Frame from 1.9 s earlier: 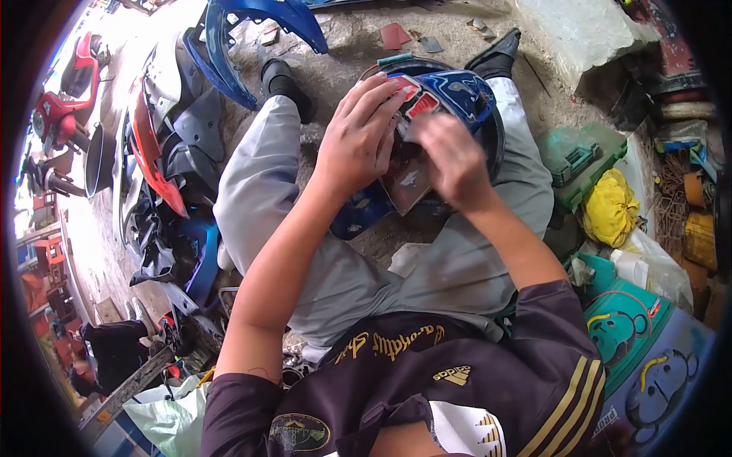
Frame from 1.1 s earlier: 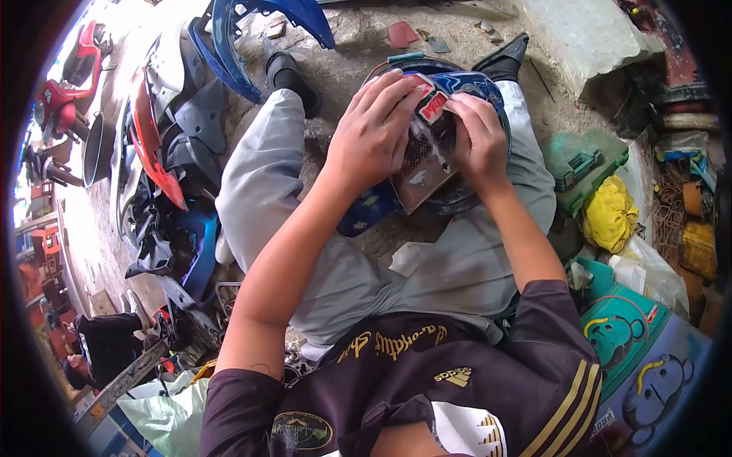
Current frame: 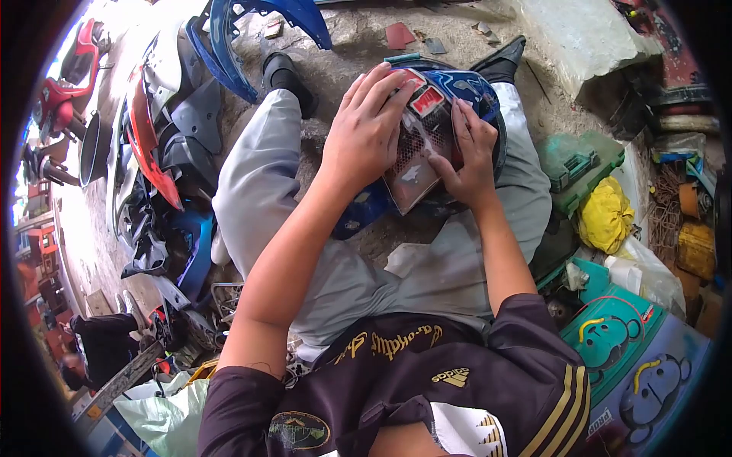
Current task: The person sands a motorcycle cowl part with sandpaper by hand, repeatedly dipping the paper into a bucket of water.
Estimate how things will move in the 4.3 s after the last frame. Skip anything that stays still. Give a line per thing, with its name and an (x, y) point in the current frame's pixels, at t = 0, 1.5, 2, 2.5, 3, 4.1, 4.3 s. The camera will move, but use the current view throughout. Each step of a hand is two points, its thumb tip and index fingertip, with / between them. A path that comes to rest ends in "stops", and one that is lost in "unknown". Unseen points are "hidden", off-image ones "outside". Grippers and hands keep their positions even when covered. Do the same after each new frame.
folded red and grey sandpaper: (460, 118) (456, 133) (439, 149) (440, 143) (438, 146) (434, 149) (438, 139)
right hand: (428, 156)/(454, 104) (438, 137)/(447, 107) (431, 136)/(435, 120) (437, 141)/(434, 125) (437, 142)/(432, 122) (429, 150)/(422, 131) (435, 140)/(432, 121)

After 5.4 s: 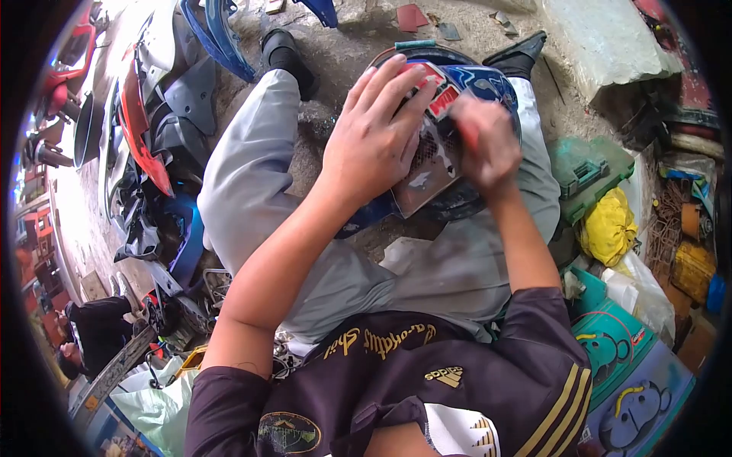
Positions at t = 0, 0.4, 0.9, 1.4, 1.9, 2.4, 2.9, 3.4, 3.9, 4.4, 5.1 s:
folded red and grey sandpaper: (467, 129) (461, 142) (472, 126) (477, 124) (468, 140) (462, 145) (459, 133) (467, 137) (479, 127) (473, 137) (468, 138)
right hand: (461, 129)/(456, 111) (457, 136)/(451, 120) (457, 133)/(458, 113) (462, 127)/(458, 104) (456, 143)/(447, 121) (458, 132)/(455, 112) (456, 126)/(453, 111) (469, 115)/(466, 106) (462, 123)/(462, 108) (467, 123)/(464, 112) (459, 132)/(455, 119)

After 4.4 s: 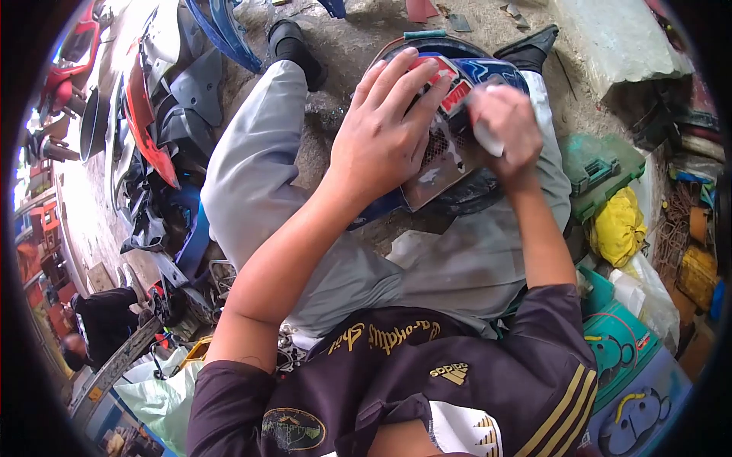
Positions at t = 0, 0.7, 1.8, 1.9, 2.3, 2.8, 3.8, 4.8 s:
folded red and grey sandpaper: (484, 130) (479, 131) (483, 126) (475, 143) (467, 147) (470, 146) (484, 128) (489, 129)
right hand: (478, 116)/(475, 104) (470, 125)/(466, 111) (481, 116)/(478, 100) (479, 119)/(477, 105) (473, 127)/(469, 113) (471, 123)/(470, 107) (478, 119)/(475, 102) (472, 129)/(471, 113)

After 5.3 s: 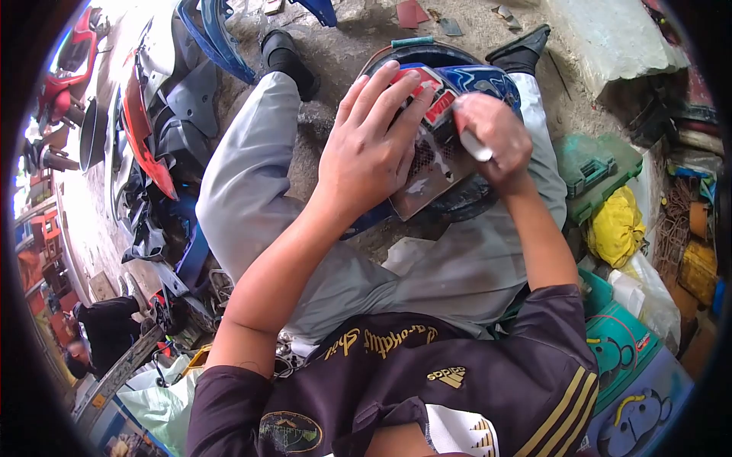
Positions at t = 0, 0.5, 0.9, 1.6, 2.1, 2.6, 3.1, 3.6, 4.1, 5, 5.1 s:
folded red and grey sandpaper: (470, 137) (462, 151) (484, 112) (477, 140) (464, 152) (453, 163) (464, 162) (478, 145) (483, 134) (480, 142) (457, 165)
right hand: (454, 135)/(455, 120) (450, 131)/(453, 126) (469, 113)/(478, 105) (463, 133)/(467, 123) (454, 139)/(459, 129) (454, 143)/(458, 130) (461, 138)/(466, 127) (464, 137)/(470, 126) (467, 132)/(470, 122) (466, 136)/(468, 123) (461, 142)/(463, 131)

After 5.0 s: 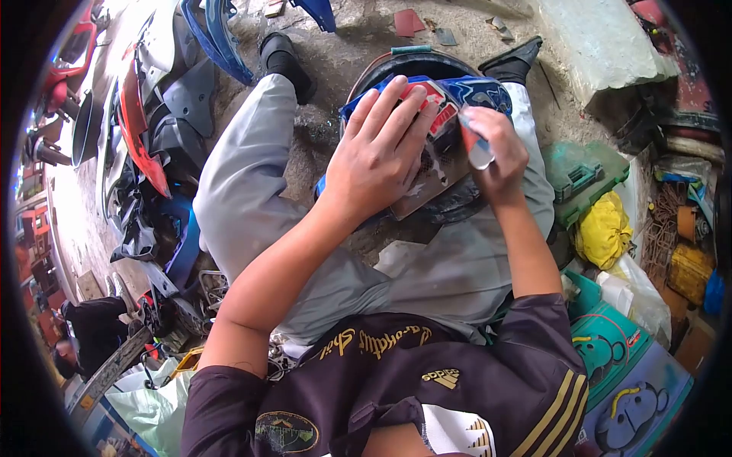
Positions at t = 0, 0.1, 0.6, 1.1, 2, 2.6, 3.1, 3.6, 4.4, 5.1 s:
folded red and grey sandpaper: (475, 144) (453, 165) (442, 177) (432, 189) (447, 173) (433, 185) (433, 179) (428, 182) (435, 179) (441, 177)
left hand: (413, 151)/(428, 105) (412, 150)/(428, 105) (410, 155)/(433, 108) (397, 153)/(428, 101) stops
right hand: (462, 139)/(464, 126) (457, 144)/(460, 133) (447, 154)/(452, 144) (442, 162)/(447, 155) (439, 163)/(448, 153) (444, 161)/(448, 152) (435, 162)/(449, 149) (436, 161)/(445, 151) (437, 158)/(447, 146) (434, 164)/(446, 158)

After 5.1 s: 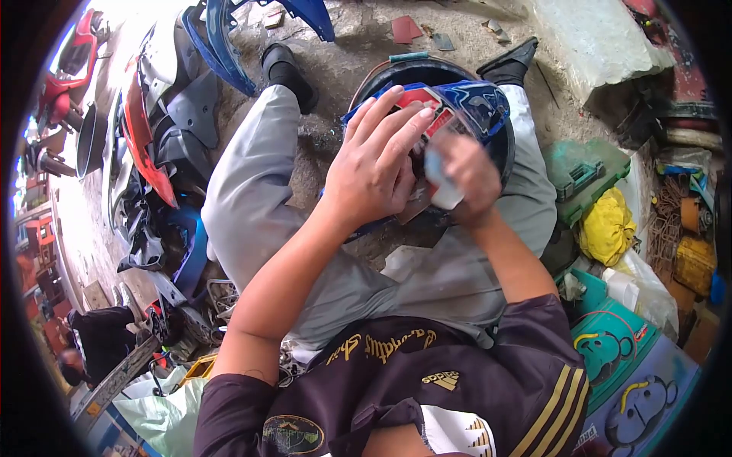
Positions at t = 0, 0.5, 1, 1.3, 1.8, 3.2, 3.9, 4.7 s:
folded red and grey sandpaper: (441, 181) (432, 189) (435, 182) (435, 187) (441, 183) (459, 175) (469, 163) (456, 134)
left hand: (402, 158)/(431, 107) (402, 158)/(429, 106) (401, 158)/(431, 106) (403, 160)/(431, 109) (404, 159)/(432, 109) (403, 158)/(430, 110) (404, 158)/(432, 111) (406, 173)/(439, 129)
right hand: (435, 168)/(446, 162) (428, 177)/(443, 167) (435, 165)/(448, 160) (437, 167)/(452, 163) (446, 164)/(455, 154) (448, 174)/(459, 168) (446, 171)/(461, 165) (454, 128)/(463, 121)

